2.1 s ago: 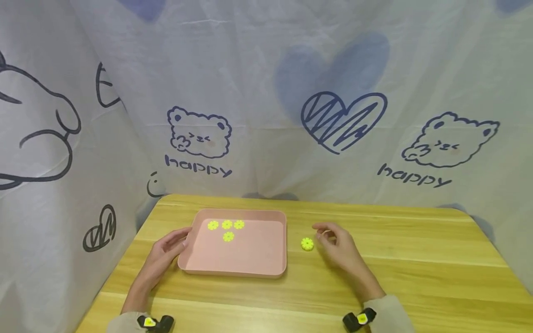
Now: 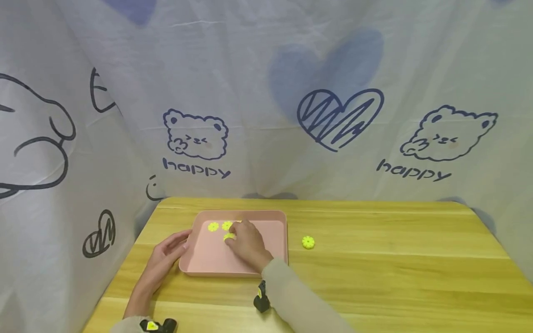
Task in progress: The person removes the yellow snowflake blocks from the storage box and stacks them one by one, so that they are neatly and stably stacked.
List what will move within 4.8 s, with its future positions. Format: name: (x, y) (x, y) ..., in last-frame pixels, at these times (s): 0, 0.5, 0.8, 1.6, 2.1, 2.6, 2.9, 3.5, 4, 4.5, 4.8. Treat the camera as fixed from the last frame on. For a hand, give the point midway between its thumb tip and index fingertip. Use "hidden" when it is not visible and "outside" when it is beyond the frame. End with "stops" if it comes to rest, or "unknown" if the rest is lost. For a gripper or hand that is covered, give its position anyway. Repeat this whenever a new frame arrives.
yellow snowflake block: (229, 237) (230, 240) (231, 242) (240, 239) (246, 240) (261, 242) (273, 241) (297, 237) (307, 235) (309, 237) (309, 239)
right hand: (229, 233) (231, 235) (231, 236) (238, 237) (245, 238) (259, 239) (270, 238) (293, 232) (302, 232) (305, 234) (305, 236)

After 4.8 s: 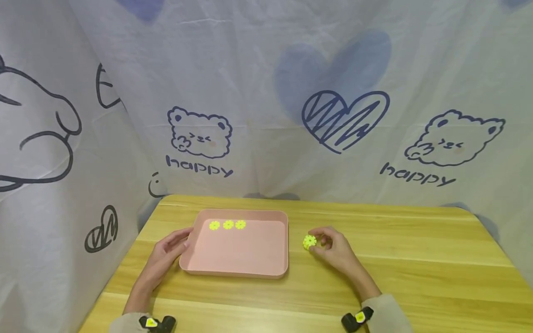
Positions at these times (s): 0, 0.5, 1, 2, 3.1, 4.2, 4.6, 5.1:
right hand: (306, 238) (305, 239) (304, 239) (304, 239) (304, 238) (309, 231) (295, 232) (267, 232)

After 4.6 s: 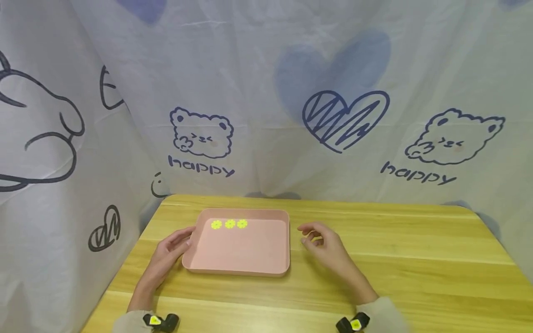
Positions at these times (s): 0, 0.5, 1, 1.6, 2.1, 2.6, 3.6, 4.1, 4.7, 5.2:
yellow snowflake block: (242, 224) (242, 224) (242, 224) (242, 224) (242, 230) (245, 233) (263, 235) (276, 236) (290, 237) (302, 239)
right hand: (297, 230) (269, 231) (251, 223) (243, 221) (239, 227) (243, 231) (261, 233) (274, 233) (285, 234) (297, 236)

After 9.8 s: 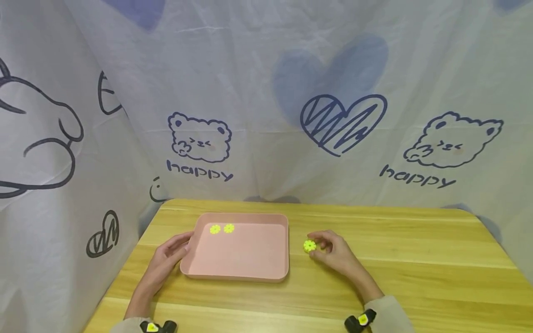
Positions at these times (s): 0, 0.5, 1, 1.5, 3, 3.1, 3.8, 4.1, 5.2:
yellow snowflake block: (229, 228) (229, 228) (229, 228) (229, 228) (228, 237) (228, 238) (237, 237) (240, 238) (256, 236)
right hand: (305, 240) (298, 233) (272, 232) (246, 226) (227, 234) (228, 236) (238, 232) (240, 233) (254, 234)

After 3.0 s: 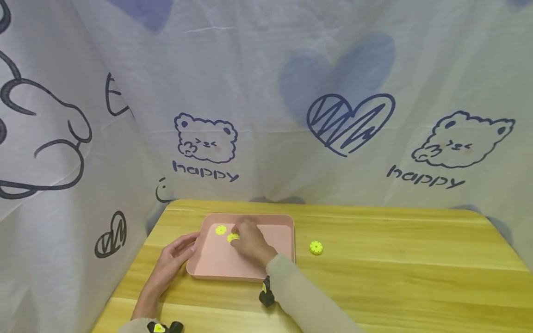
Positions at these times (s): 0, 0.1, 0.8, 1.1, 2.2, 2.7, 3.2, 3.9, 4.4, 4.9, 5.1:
yellow snowflake block: (233, 238) (233, 239) (243, 237) (246, 238) (262, 236) (280, 239) (300, 239) (315, 240) (316, 243) stops
right hand: (233, 234) (233, 236) (244, 232) (245, 234) (260, 234) (277, 236) (297, 236) (311, 236) (312, 240) stops

